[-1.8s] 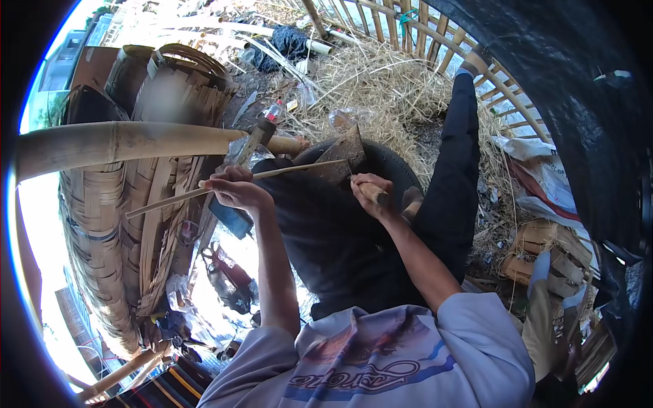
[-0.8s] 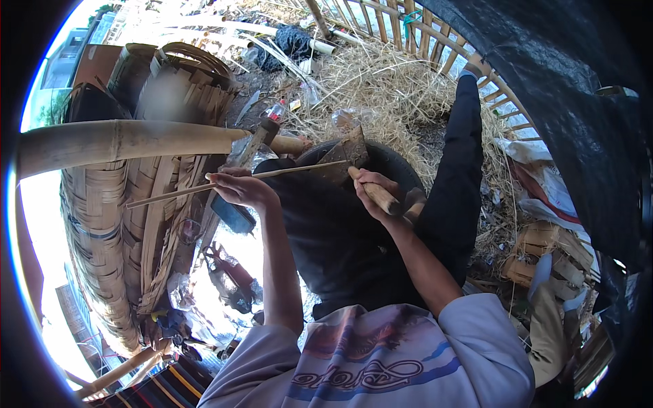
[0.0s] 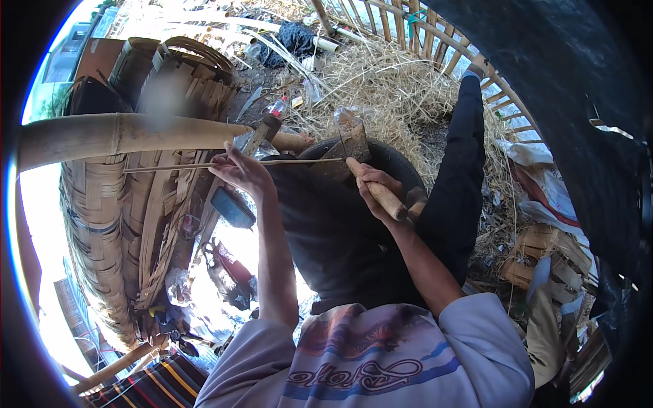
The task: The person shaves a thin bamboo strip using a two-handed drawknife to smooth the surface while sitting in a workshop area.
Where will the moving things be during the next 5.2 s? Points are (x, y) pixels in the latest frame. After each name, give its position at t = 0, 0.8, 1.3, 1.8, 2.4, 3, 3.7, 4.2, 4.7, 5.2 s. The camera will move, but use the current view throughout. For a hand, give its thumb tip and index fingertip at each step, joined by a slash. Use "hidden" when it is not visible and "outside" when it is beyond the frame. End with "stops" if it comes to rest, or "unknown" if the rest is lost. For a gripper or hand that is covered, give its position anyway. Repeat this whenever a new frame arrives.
short thin bamboo strip: (233, 164) (234, 159) (236, 160) (234, 161) (234, 166) (239, 177) stops
wooden-handled knife: (370, 184) (365, 192) (369, 197) (364, 200) (370, 194) (367, 195) (360, 204) (355, 201) (363, 194) (366, 192)
left hand: (225, 147)/(224, 156) (232, 138)/(221, 143) (232, 140)/(216, 147) (235, 141)/(221, 147) (235, 148)/(223, 152) (236, 159)/(233, 176) (241, 160)/(238, 182) (240, 162)/(242, 183) stops
right hand: (361, 182)/(365, 179) (353, 188)/(358, 184) (351, 193)/(355, 188) (350, 195)/(354, 190) (353, 190)/(358, 185) (350, 193)/(355, 188) (347, 200)/(351, 195) (342, 201)/(348, 197) (351, 193)/(356, 188) (353, 192)/(357, 188)

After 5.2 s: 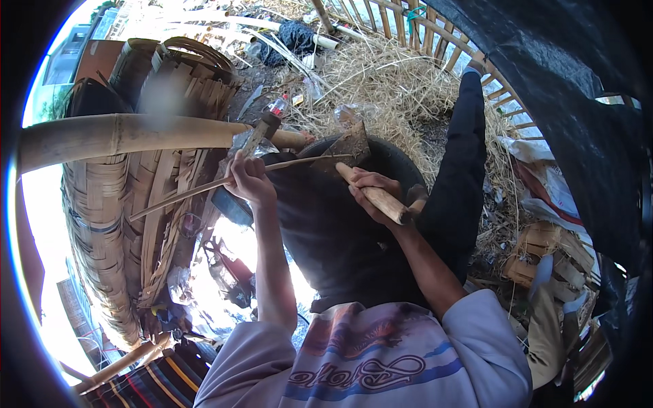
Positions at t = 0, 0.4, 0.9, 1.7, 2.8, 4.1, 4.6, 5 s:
short thin bamboo strip: (239, 176) (240, 176) (240, 173) (241, 168) (220, 298) (130, 176) (163, 132) (128, 165)
wooden-handled knife: (367, 189) (372, 188) (362, 185) (383, 171) (403, 177) (147, 268) (197, 163) (134, 253)
left hand: (239, 154)/(243, 174) (237, 152)/(239, 175) (239, 150)/(241, 171) (248, 143)/(254, 163) (201, 281)/(223, 284) (124, 217)/(135, 211) (217, 182)/(186, 131) (243, 241)/(190, 173)
right hand: (354, 189)/(358, 184) (364, 185)/(366, 182) (353, 187)/(357, 181) (375, 169)/(377, 167) (392, 170)/(397, 166) (160, 277)/(88, 200) (162, 231)/(171, 207) (147, 284)/(141, 257)

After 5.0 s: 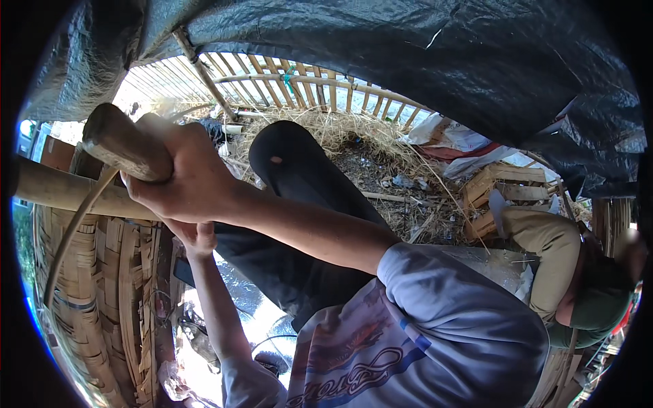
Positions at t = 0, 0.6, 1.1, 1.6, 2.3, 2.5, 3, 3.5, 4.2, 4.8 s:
short thin bamboo strip: (117, 168) (177, 65) (366, 126) (382, 150) (386, 206) (388, 206) (383, 202) (380, 203) (375, 202) (375, 202)
wooden-handled knife: (138, 151) (169, 157) (196, 180) (198, 181) (196, 178) (193, 175) (195, 176) (194, 174) (189, 171) (195, 176)
long thin bamboo strip: (455, 200) (455, 200) (455, 200) (455, 200) (455, 200) (455, 200) (455, 200) (455, 200) (447, 197) (407, 186)
left hand: (195, 218)/(155, 187) (200, 166)/(181, 158) (201, 173)/(191, 170) (210, 177)/(204, 176) (211, 176)/(204, 178) (211, 177)/(205, 179) (212, 176)/(206, 178) (213, 175)/(207, 178) (208, 175)/(203, 176) (214, 178)/(209, 181)
right hand: (134, 184)/(140, 157) (159, 101)/(185, 60) (394, 152)/(385, 158) (391, 183)/(390, 185) (399, 245)/(397, 246) (400, 241)/(398, 240) (396, 238)/(398, 233) (395, 236)/(397, 233) (470, 245)/(482, 236) (408, 191)/(407, 195)

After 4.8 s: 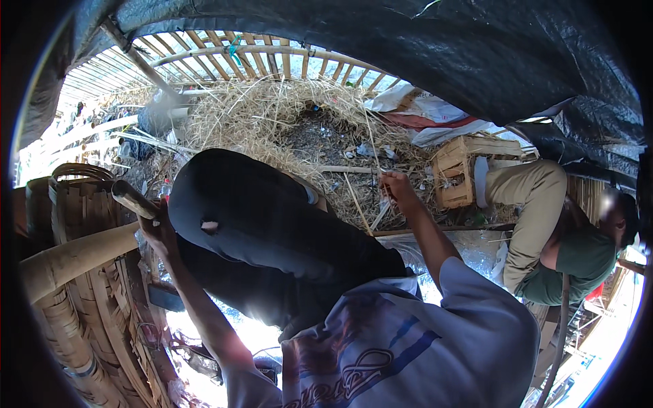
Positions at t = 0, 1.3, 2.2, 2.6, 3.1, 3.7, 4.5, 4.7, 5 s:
wooden-handled knife: (141, 204) (141, 223) (141, 227) (119, 241) (118, 257) (107, 312) (138, 370) (139, 326) (126, 267)
long thin bamboo strip: (381, 173) (108, 251) (65, 285) (59, 273) (70, 271) (109, 311) (153, 350) (152, 325) (155, 302)
left hand: (162, 202)/(158, 204) (154, 201)/(149, 203) (146, 212)/(143, 213) (124, 216)/(113, 226) (112, 229)/(111, 241) (99, 285)/(100, 297) (121, 315)/(103, 306) (123, 278)/(105, 269) (142, 275)/(122, 262)
right hand: (381, 177)/(380, 180) (121, 305)/(128, 304) (177, 346)/(177, 340) (182, 350)/(185, 345) (188, 362)/(192, 357) (135, 310)/(131, 295) (145, 406)/(136, 407) (136, 373)/(132, 366) (104, 295)/(114, 287)

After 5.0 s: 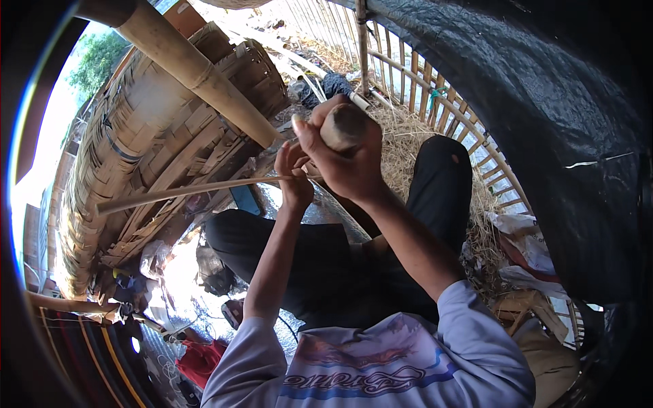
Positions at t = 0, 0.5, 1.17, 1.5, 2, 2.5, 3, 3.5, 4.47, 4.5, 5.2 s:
wooden-handled knife: (342, 133) (400, 138) (392, 149) (384, 165) (388, 172) (387, 181) (393, 180) (384, 185) (374, 193) (372, 193) (380, 183)
long thin bamboo strip: (281, 178) (216, 197) (216, 210) (241, 213) (261, 229) (254, 191) (256, 198) (264, 246) (264, 250) (265, 252) (272, 252)
left hand: (292, 156)/(281, 136) (171, 201)/(195, 171) (133, 238)/(163, 206) (179, 238)/(216, 229) (236, 223)/(257, 234) (267, 185)/(283, 184) (298, 188)/(296, 194) (306, 217)/(305, 222) (310, 219)/(311, 221) (311, 218)/(311, 221) (304, 217)/(306, 221)
right hand: (300, 125)/(316, 130) (405, 105)/(410, 111) (395, 122)/(400, 132) (384, 142)/(389, 147) (387, 148)/(391, 155) (388, 159)/(390, 167) (397, 160)/(401, 166) (383, 168)/(387, 173) (359, 188)/(364, 193) (360, 187)/(366, 193) (378, 170)/(383, 176)

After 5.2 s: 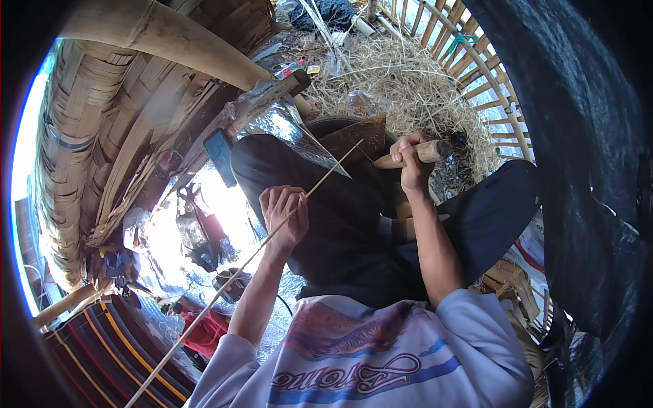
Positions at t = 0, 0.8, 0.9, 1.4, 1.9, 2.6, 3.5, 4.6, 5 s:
wooden-handled knife: (401, 158) (389, 158) (388, 157) (387, 159) (387, 159) (387, 161) (386, 157) (387, 155) (375, 159)
right hand: (401, 141)/(406, 148) (379, 149)/(384, 156) (385, 147)/(389, 153) (377, 150)/(381, 156) (378, 150)/(382, 156) (371, 153)/(377, 160) (370, 151)/(378, 159) (375, 149)/(381, 154) (360, 154)/(370, 159)

